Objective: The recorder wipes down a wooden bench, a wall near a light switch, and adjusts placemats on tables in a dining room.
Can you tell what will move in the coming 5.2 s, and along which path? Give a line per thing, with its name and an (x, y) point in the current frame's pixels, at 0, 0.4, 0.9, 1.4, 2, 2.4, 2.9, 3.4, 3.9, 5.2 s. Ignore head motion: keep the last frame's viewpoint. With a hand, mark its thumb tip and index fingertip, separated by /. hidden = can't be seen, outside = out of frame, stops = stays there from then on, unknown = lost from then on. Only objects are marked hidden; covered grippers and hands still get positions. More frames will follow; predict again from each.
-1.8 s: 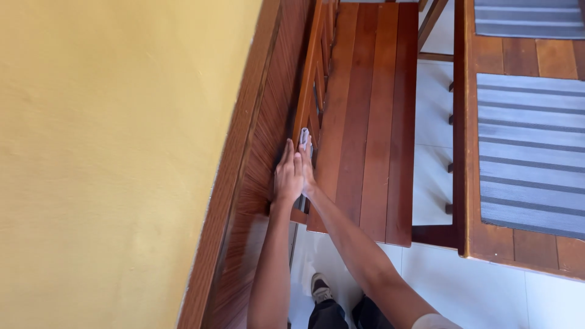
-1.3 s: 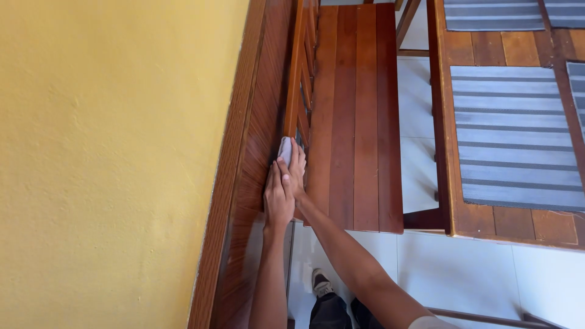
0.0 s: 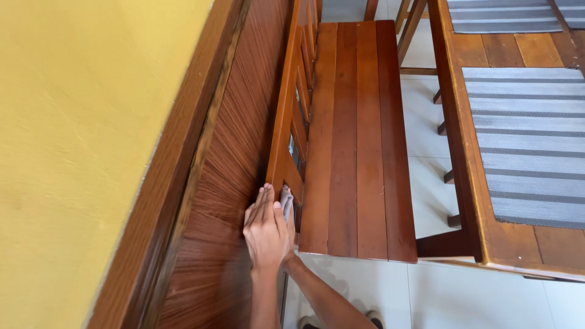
pale lavender wiping cloth: (286, 202) (296, 219) (292, 229) (283, 211) (274, 204) (322, 191) (322, 200) (326, 200) (326, 184) (328, 130)
left hand: (274, 203)/(270, 188) (278, 202)/(272, 187) (273, 205)/(267, 190) (268, 198)/(263, 182) (287, 226)/(293, 193) (310, 219)/(311, 189) (313, 215)/(311, 200) (318, 219)/(317, 200) (322, 203)/(322, 185) (326, 137)/(325, 126)
right hand: (270, 212)/(283, 191) (296, 225)/(290, 211) (295, 226)/(290, 219) (277, 212)/(271, 203) (288, 231)/(289, 221) (325, 224)/(315, 187) (322, 213)/(317, 197) (321, 222)/(321, 201) (331, 204)/(325, 185) (329, 135)/(329, 120)

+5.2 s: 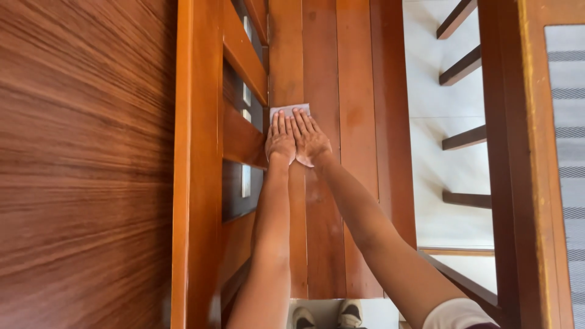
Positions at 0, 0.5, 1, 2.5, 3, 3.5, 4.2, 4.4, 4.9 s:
pale lavender wiping cloth: (292, 128) (291, 126) (289, 170) (302, 297) outside outside (354, 114) (339, 78) (327, 66)
left hand: (291, 135)/(287, 115) (291, 132)/(288, 112) (288, 175)/(285, 154) (297, 317)/(298, 296) outside outside (335, 151)/(338, 106) (327, 111)/(331, 77) (318, 88)/(321, 58)
right hand: (294, 141)/(292, 115) (295, 139)/(294, 114) (293, 188)/(292, 161) (310, 319)/(304, 297) outside outside (366, 135)/(361, 91) (359, 106)/(351, 69) (337, 77)/(337, 69)

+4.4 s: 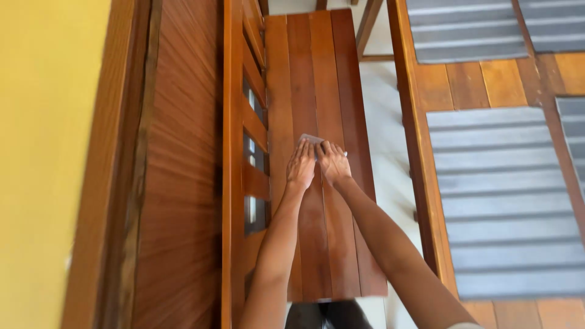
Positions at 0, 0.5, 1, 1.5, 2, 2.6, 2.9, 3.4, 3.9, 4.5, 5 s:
pale lavender wiping cloth: (314, 144) (309, 130) (309, 130) (309, 135) (309, 159) (311, 183) (310, 204) (313, 253) (318, 283) outside (343, 326)
left hand: (308, 161)/(309, 142) (303, 143)/(305, 126) (303, 140)/(304, 121) (305, 146)/(303, 128) (307, 172)/(303, 152) (305, 196)/(304, 177) (305, 217)/(304, 198) (306, 273)/(307, 250) (310, 304)/(311, 281) outside/(317, 325) outside/(329, 315)
right hand: (324, 160)/(318, 142) (315, 137)/(315, 132) (311, 141)/(309, 125) (309, 147)/(308, 128) (310, 173)/(308, 154) (311, 197)/(309, 179) (312, 221)/(309, 201) (321, 272)/(311, 252) (323, 305)/(316, 284) outside/(322, 323) outside/(342, 324)

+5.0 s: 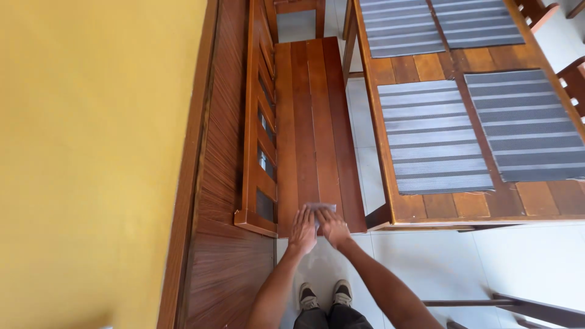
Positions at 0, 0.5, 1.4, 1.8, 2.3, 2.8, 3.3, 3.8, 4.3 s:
pale lavender wiping cloth: (319, 214) (334, 178) (334, 108) (330, 101) (325, 112) (328, 127) (328, 132) (328, 149) (328, 167)
left hand: (309, 232)/(310, 210) (335, 192)/(331, 162) (329, 115)/(328, 97) (325, 107)/(326, 98) (319, 119)/(322, 108) (321, 130)/(322, 121) (323, 138)/(322, 128) (321, 156)/(323, 146) (322, 179)/(323, 165)
right hand: (321, 227)/(318, 210) (351, 186)/(340, 164) (344, 110)/(335, 98) (335, 105)/(331, 92) (330, 111)/(326, 106) (329, 126)/(325, 120) (329, 136)/(326, 127) (329, 155)/(325, 145) (330, 173)/(325, 163)

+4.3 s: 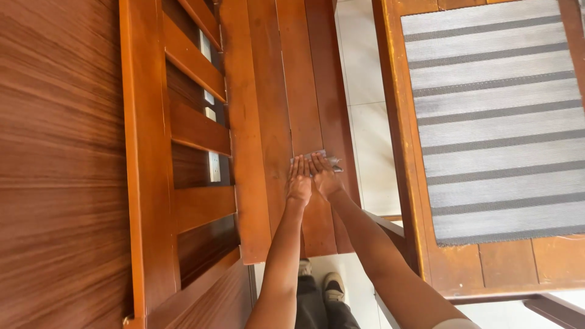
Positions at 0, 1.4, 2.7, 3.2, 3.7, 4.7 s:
pale lavender wiping cloth: (314, 163) (319, 247) outside (371, 130) (338, 70) (328, 85)
left hand: (305, 181)/(306, 158) (311, 259)/(311, 244) outside/(309, 305) (346, 154)/(351, 108) (323, 84)/(329, 62) (320, 96)/(321, 81)
right hand: (317, 174)/(310, 158) (325, 259)/(315, 242) outside (405, 157)/(375, 109) (348, 77)/(340, 58) (333, 89)/(325, 78)

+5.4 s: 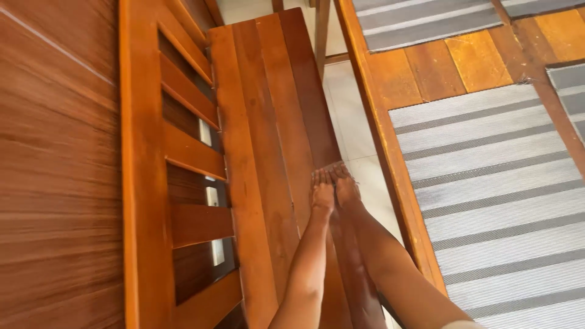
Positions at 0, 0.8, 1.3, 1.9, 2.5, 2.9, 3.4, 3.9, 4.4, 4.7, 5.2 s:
pale lavender wiping cloth: (331, 174) (348, 228) (357, 261) (377, 308) outside outside hidden hidden hidden hidden hidden
left hand: (327, 185)/(326, 169) (344, 242)/(342, 223) (354, 275)/(351, 255) (372, 324)/(369, 300) outside outside unknown
right hand: (337, 180)/(328, 170) (354, 236)/(345, 223) (363, 272)/(355, 255) (381, 323)/(374, 300) outside outside unknown

